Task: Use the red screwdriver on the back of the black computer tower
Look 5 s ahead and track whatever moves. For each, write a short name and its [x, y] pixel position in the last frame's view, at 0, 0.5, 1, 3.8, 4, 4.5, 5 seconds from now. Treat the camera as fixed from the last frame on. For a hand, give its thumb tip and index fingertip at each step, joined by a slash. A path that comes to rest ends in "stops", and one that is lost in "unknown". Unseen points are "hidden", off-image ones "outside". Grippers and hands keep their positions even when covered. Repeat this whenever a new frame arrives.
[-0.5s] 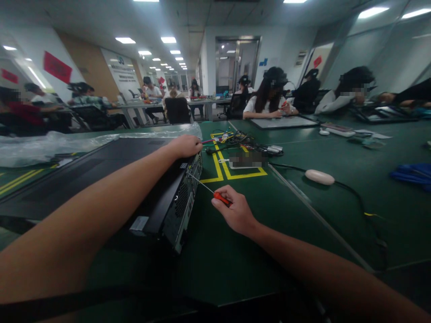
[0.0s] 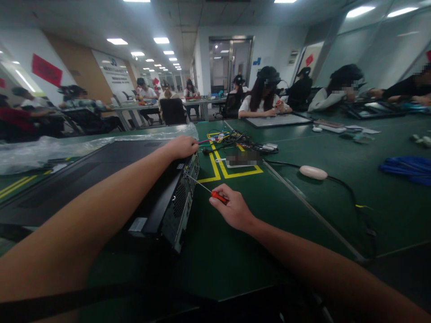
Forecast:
right hand: [210, 199]/[211, 198] [212, 198]/[213, 196] [212, 197]/[212, 194] [214, 193]/[214, 194] [215, 192]/[213, 195] [212, 197]/[216, 193] [211, 197]/[215, 192]

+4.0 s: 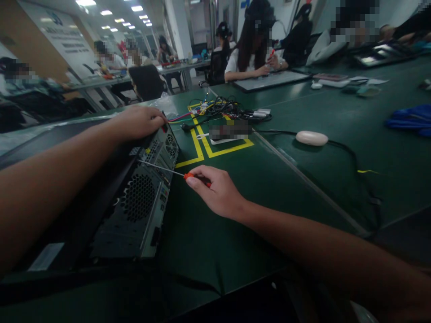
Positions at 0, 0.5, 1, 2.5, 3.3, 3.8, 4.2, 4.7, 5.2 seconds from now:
right hand: [187, 178]/[187, 181] [185, 184]/[190, 178] [184, 184]/[190, 177] [185, 182]/[188, 179] [186, 184]/[189, 178] [183, 186]/[188, 178] [186, 184]/[191, 179] [186, 178]/[187, 183] [186, 185]/[191, 177]

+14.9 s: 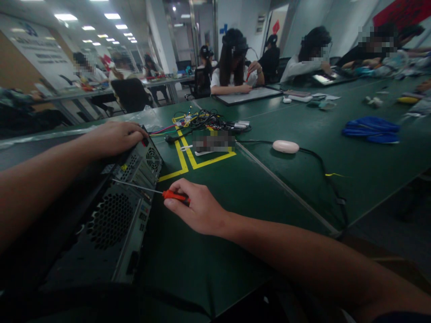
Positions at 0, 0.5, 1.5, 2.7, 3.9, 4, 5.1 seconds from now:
right hand: [163, 201]/[168, 198] [163, 204]/[169, 194] [162, 202]/[164, 201] [161, 211]/[167, 202] [158, 214]/[166, 203] [158, 214]/[166, 203] [157, 209]/[167, 202]

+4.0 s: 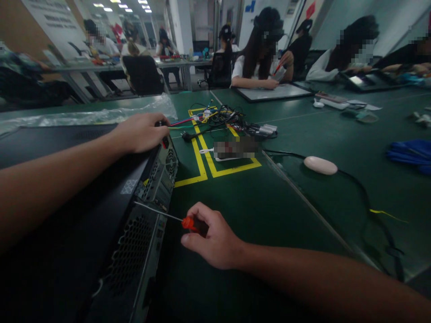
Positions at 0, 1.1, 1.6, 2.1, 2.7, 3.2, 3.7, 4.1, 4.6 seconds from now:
right hand: [180, 242]/[188, 227] [180, 237]/[192, 228] [184, 230]/[188, 226] [183, 230]/[191, 224] [187, 227]/[188, 224] [190, 223]/[185, 226] [186, 227]/[191, 220] [187, 226]/[191, 220] [189, 224]/[188, 222]

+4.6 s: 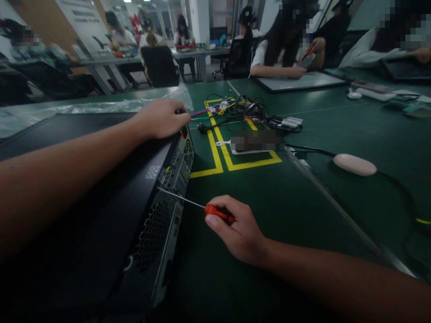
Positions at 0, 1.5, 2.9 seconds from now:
right hand: [207, 216]/[206, 213] [203, 221]/[208, 215] [203, 224]/[209, 215]

